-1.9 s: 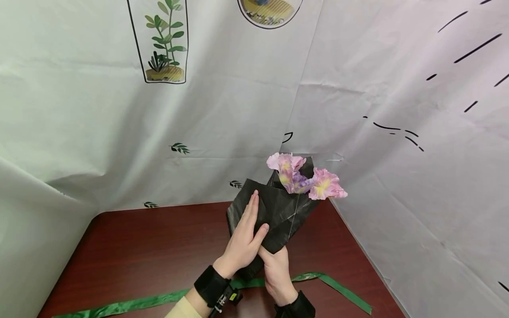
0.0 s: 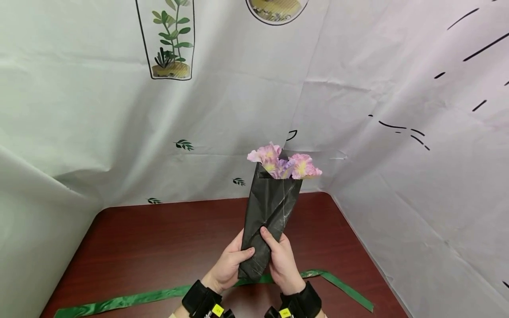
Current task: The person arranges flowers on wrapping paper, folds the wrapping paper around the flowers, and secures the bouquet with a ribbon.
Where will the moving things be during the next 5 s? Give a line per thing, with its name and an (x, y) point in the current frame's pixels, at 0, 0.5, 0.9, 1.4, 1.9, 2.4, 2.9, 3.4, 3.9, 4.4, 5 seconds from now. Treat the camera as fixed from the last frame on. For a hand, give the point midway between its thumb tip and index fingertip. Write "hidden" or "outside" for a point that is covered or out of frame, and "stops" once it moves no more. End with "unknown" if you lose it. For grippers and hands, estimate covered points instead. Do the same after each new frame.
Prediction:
flower bouquet in black wrapping paper: (270, 210) (259, 217) (245, 231) (240, 241) (238, 243) (239, 244) (235, 250) (232, 250) stops
left hand: (257, 235) (251, 227) (237, 223) (225, 218) (215, 211) (216, 221) (218, 252) (216, 254) (215, 258) (230, 266) (239, 282)
right hand: (262, 227) (250, 241) (243, 254) (245, 259) (244, 263) (244, 261) (241, 260) (240, 265) (240, 268) (239, 267) (244, 255)

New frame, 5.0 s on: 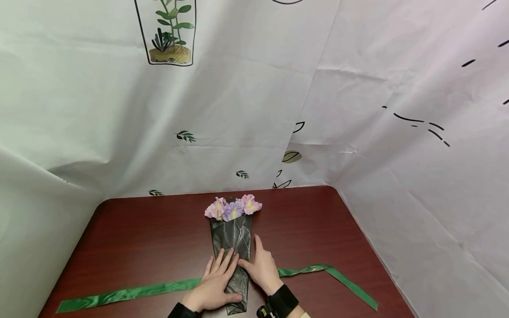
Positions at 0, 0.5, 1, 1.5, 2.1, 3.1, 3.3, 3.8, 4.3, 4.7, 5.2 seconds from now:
green satin ribbon: (227, 279) (227, 279) (227, 279) (227, 279) (233, 277) (236, 277) (237, 264) (244, 249) (237, 255) (240, 258) (239, 263)
left hand: (242, 279) (241, 280) (220, 272) (180, 290) (195, 290) (202, 245) (220, 244) (250, 251) (245, 256) (244, 264) (239, 261)
right hand: (247, 251) (246, 264) (268, 264) (287, 279) (286, 275) (265, 240) (250, 244) (237, 255) (243, 247) (243, 248) (244, 260)

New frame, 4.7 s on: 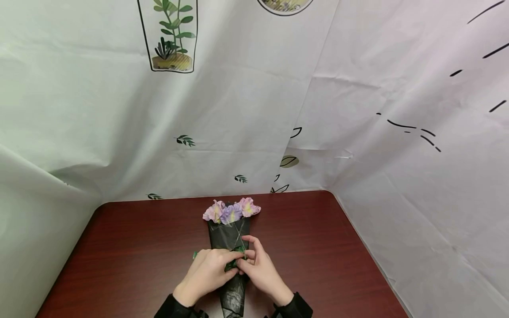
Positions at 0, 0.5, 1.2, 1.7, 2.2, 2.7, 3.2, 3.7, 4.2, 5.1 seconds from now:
flower bouquet in black wrapping paper: (231, 253) (231, 253) (231, 253) (231, 253) (231, 253) (231, 253) (231, 253) (231, 253) (220, 248) (224, 244)
green satin ribbon: (237, 258) (236, 260) (237, 265) (234, 268) (233, 265) (235, 277) (240, 274) (238, 280) (237, 277) (238, 274)
left hand: (241, 266) (236, 263) (236, 266) (225, 268) (220, 268) (222, 275) (235, 278) (225, 284) (210, 280) (211, 266)
right hand: (241, 250) (241, 261) (233, 279) (242, 275) (249, 267) (258, 279) (251, 281) (256, 281) (269, 280) (276, 288)

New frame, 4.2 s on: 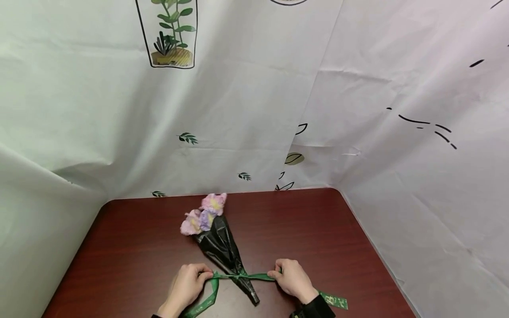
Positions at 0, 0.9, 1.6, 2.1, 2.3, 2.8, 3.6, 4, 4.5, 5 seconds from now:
flower bouquet in black wrapping paper: (222, 248) (227, 244) (227, 245) (234, 253) (237, 253) (238, 249) (234, 249) stops
green satin ribbon: (240, 276) (242, 273) (237, 273) (230, 287) (231, 287) (238, 278) stops
left hand: (213, 279) (214, 265) (208, 276) (218, 270) (220, 270) (222, 274) (220, 269) (232, 262) (234, 261) (235, 265)
right hand: (272, 280) (280, 288) (260, 287) (239, 317) (242, 305) (251, 279) (273, 283) (270, 279) (275, 284) (264, 261)

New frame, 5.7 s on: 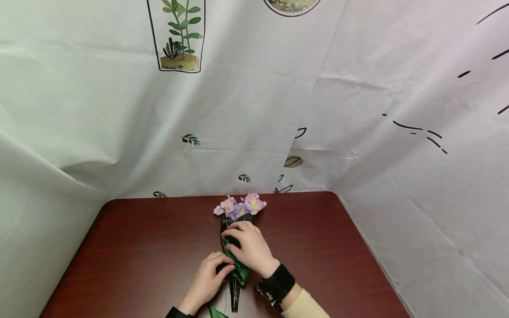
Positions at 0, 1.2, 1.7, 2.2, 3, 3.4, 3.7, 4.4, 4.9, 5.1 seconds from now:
left hand: (236, 269) (239, 266) (234, 258) (228, 260) (229, 271) (234, 257) (235, 259) (234, 258) (232, 253) (234, 254)
right hand: (224, 244) (243, 272) (242, 273) (243, 268) (240, 254) (237, 254) (239, 252) (228, 284) (233, 277) (234, 275)

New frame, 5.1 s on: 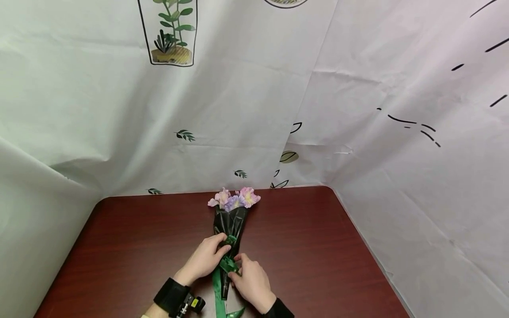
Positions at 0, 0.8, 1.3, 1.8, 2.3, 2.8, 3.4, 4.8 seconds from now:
left hand: (230, 250) (231, 254) (233, 258) (235, 261) (233, 268) (233, 266) (229, 256) (228, 258)
right hand: (230, 271) (234, 267) (234, 260) (238, 261) (237, 262) (233, 260) (238, 258) (235, 264)

